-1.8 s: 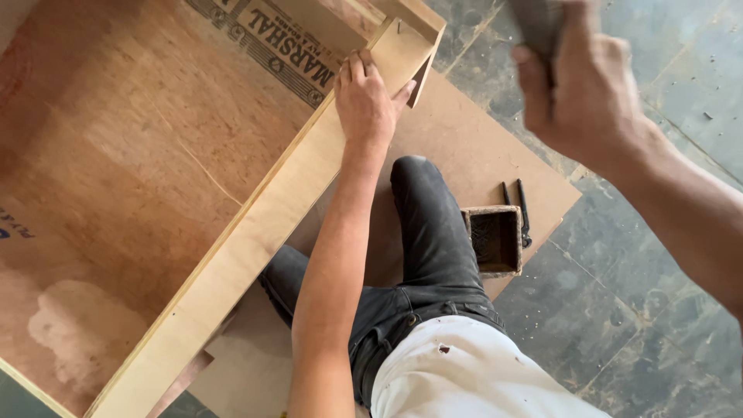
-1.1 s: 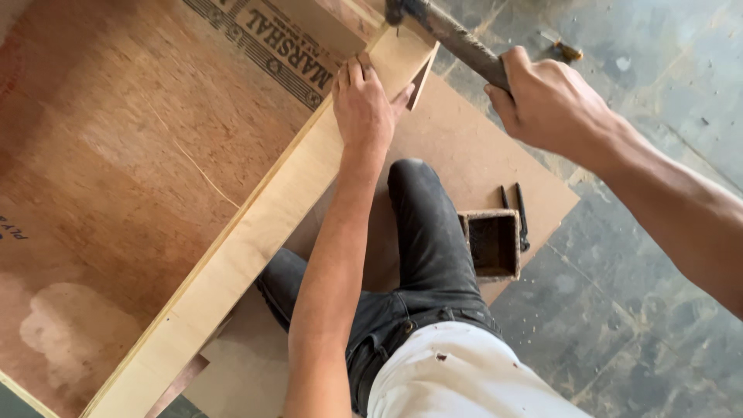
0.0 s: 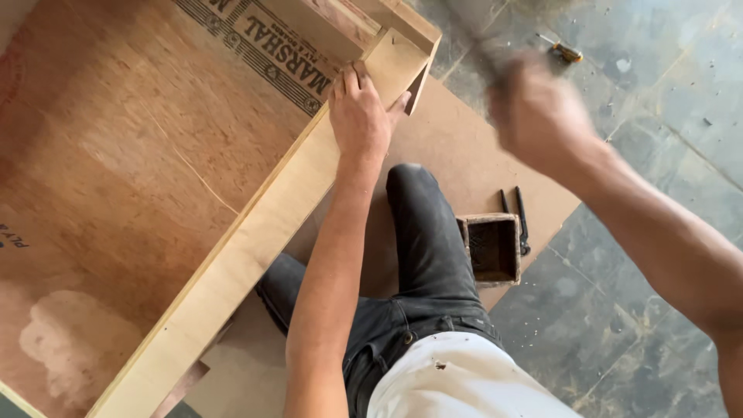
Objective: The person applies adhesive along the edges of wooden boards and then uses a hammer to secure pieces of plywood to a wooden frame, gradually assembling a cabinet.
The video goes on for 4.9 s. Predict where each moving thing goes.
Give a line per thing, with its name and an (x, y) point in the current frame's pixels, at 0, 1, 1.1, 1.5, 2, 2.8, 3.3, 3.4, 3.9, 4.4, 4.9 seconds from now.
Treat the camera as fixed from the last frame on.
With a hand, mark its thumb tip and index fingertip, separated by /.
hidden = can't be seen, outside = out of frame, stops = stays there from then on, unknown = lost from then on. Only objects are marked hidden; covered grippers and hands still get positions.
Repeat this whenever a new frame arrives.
ball-peen hammer: (482, 49) (470, 53) (575, 49) (630, 63) (450, 78) (435, 70) (450, 55) (470, 37) (470, 57) (526, 87) (475, 87)
left hand: (405, 94)/(354, 58) (405, 96)/(356, 62) (405, 96)/(356, 63) (406, 99)/(356, 63) (403, 102)/(354, 67) (404, 102)/(355, 66) (402, 104)/(351, 67) (401, 105)/(351, 68) (410, 98)/(354, 57) (432, 45)/(375, 13) (411, 108)/(381, 68)
right hand: (484, 89)/(506, 83) (492, 96)/(512, 85) (503, 95)/(522, 82) (500, 100)/(505, 103) (475, 111)/(492, 98) (457, 112)/(475, 102) (469, 110)/(487, 91) (472, 113)/(489, 98) (477, 112)/(493, 99) (509, 132)/(515, 132) (494, 129)/(508, 64)

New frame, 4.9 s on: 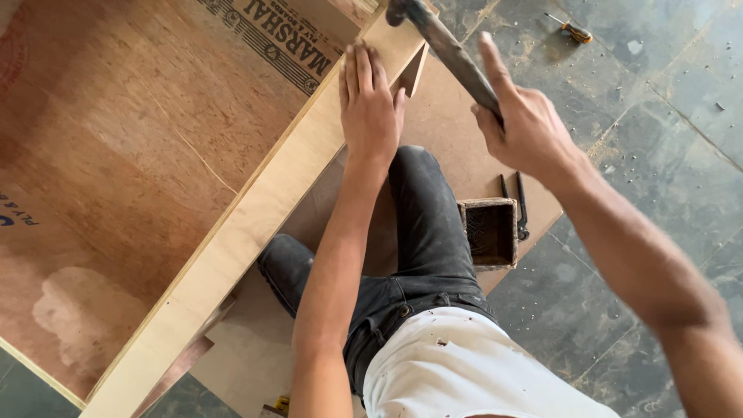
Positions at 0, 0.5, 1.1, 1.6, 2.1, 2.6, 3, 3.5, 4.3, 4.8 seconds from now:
ball-peen hammer: (460, 65) (438, 66) (562, 165) (603, 223) (606, 193) (381, 248) (283, 319) (263, 328) (251, 330) (245, 339)
small metal nail: hidden hidden hidden hidden hidden (249, 323) (153, 393) (156, 385) (161, 373) (159, 373)
left hand: (400, 90)/(368, 48) (394, 120)/(373, 79) (456, 170)/(451, 155) (494, 207)/(491, 205) (521, 183)/(517, 178) (258, 329)/(262, 321) (165, 392)/(158, 389) (159, 371)/(154, 369) (169, 373)/(165, 380) (167, 374)/(164, 379)
right hand: (480, 109)/(493, 40) (460, 109)/(452, 50) (545, 190)/(546, 176) (582, 248)/(583, 241) (588, 236)/(588, 222) (374, 266)/(380, 253) (296, 345)/(296, 323) (280, 357)/(280, 334) (272, 357)/(270, 335) (266, 369)/(269, 343)

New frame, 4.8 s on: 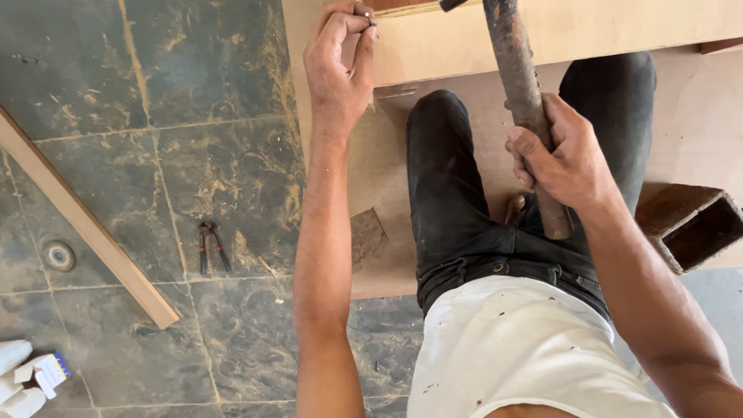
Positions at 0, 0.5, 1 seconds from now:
ball-peen hammer: (519, 81) (512, 74) (526, 24)
right hand: (509, 129)/(510, 113) (507, 128)/(513, 123) (537, 77)/(554, 34)

